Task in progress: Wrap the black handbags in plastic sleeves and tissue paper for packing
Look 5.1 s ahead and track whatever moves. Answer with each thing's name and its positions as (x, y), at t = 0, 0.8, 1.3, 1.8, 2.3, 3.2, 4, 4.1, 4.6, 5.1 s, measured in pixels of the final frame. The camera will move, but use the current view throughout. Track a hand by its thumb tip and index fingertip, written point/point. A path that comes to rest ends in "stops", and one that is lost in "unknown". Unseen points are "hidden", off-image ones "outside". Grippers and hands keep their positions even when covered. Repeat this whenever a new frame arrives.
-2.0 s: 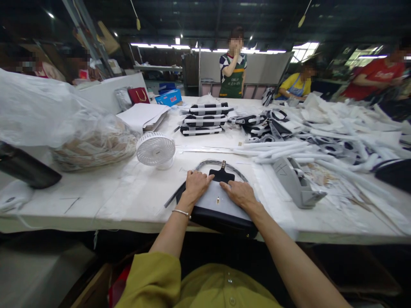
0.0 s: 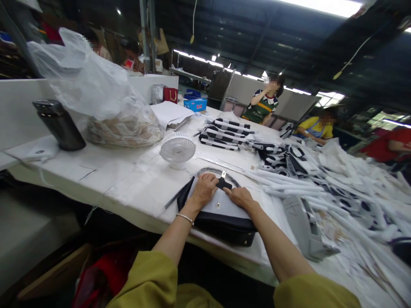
left hand: (217, 188)/(217, 185) (220, 204)/(219, 200) (216, 199)/(219, 198) (215, 197)/(222, 193) (222, 203)/(225, 198) (201, 188)/(207, 185) (222, 222)/(222, 210) (223, 224)/(223, 209) (229, 228)/(228, 209) (235, 229)/(226, 214)
right hand: (225, 190)/(231, 195) (223, 173)/(228, 171) (223, 182)/(224, 183) (227, 183)/(228, 184) (221, 174)/(221, 175) (221, 207)/(219, 207) (224, 205)/(222, 204) (224, 205)/(223, 205) (227, 201)/(226, 200) (227, 202)/(225, 201)

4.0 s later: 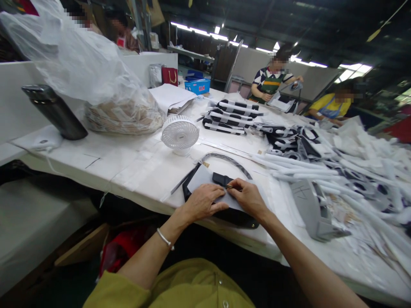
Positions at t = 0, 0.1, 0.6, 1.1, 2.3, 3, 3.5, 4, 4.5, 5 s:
left hand: (227, 206)/(227, 194) (229, 208)/(229, 193) (235, 212)/(233, 193) (241, 213)/(231, 198) (234, 219)/(234, 204) (224, 208)/(227, 206) (223, 208)/(229, 205) (225, 209)/(229, 208) (223, 208)/(227, 209) (221, 209)/(227, 208)
right hand: (229, 189)/(228, 189) (229, 190)/(228, 190) (232, 185)/(231, 185) (233, 187)/(230, 186) (232, 199)/(230, 197) (229, 202)/(224, 203) (231, 200)/(229, 205) (230, 203)/(225, 203) (229, 201)/(224, 205) (227, 200)/(228, 202)

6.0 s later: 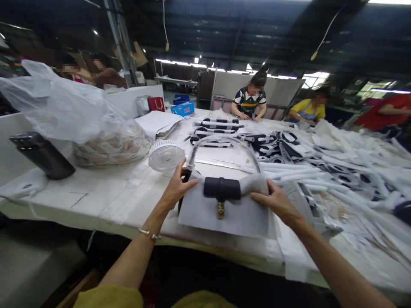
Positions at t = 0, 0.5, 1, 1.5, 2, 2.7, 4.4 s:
black handbag with tissue cover: (222, 205) (229, 219) (234, 219) (233, 218) (234, 218) (230, 219) (239, 221)
left hand: (197, 181)/(186, 161) (200, 186)/(193, 169) (200, 189)/(194, 170) (194, 173)/(192, 173) (188, 171)/(190, 170) (214, 195)/(213, 194) (204, 175)/(206, 178)
right hand: (251, 195)/(253, 184) (256, 201)/(258, 195) (255, 194)/(255, 194) unknown

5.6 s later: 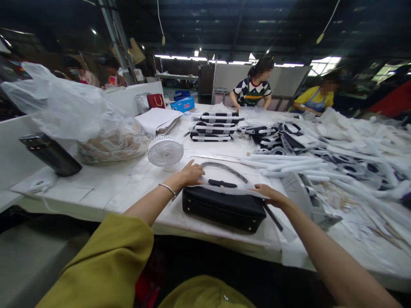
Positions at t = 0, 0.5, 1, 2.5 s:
left hand: (204, 184)/(204, 178) (208, 197)/(213, 185) (206, 214)/(213, 196) (193, 205)/(202, 195)
right hand: (247, 188)/(248, 192) (229, 217)/(224, 194) (233, 228)/(226, 204) (231, 204)/(217, 194)

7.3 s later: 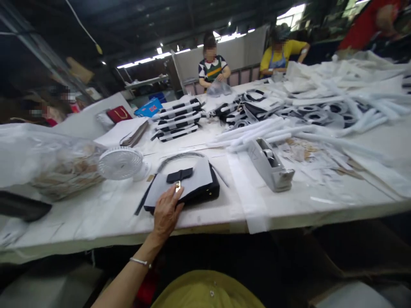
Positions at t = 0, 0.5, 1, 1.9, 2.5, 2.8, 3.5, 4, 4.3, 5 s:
white foam strip: hidden hidden hidden (169, 183) (168, 184) (177, 190) (174, 187) (178, 188) (180, 189) (181, 190)
left hand: (181, 201)/(182, 187) (181, 202)/(181, 189) (183, 205)/(181, 191) (184, 206)/(181, 192) (186, 207)/(183, 192) (185, 208)/(183, 197) (166, 196)/(169, 187) (176, 198)/(176, 186) (176, 198)/(177, 187) (176, 206)/(179, 193)

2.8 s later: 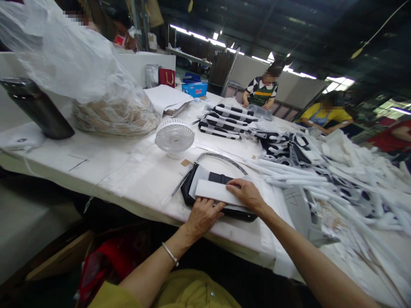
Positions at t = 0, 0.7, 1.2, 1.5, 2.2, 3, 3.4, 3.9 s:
left hand: (221, 214)/(225, 203) (221, 197)/(225, 190) (217, 200)/(221, 188) (219, 200)/(221, 189) (214, 208)/(223, 197) (218, 211)/(225, 192) (215, 203)/(224, 194) (211, 198)/(225, 189)
right hand: (229, 186)/(227, 186) (227, 186)/(227, 187) (221, 196)/(220, 188) (215, 213)/(220, 189) (223, 219)/(225, 193) (224, 215)/(225, 193) (222, 215)/(225, 192) (227, 204)/(225, 188)

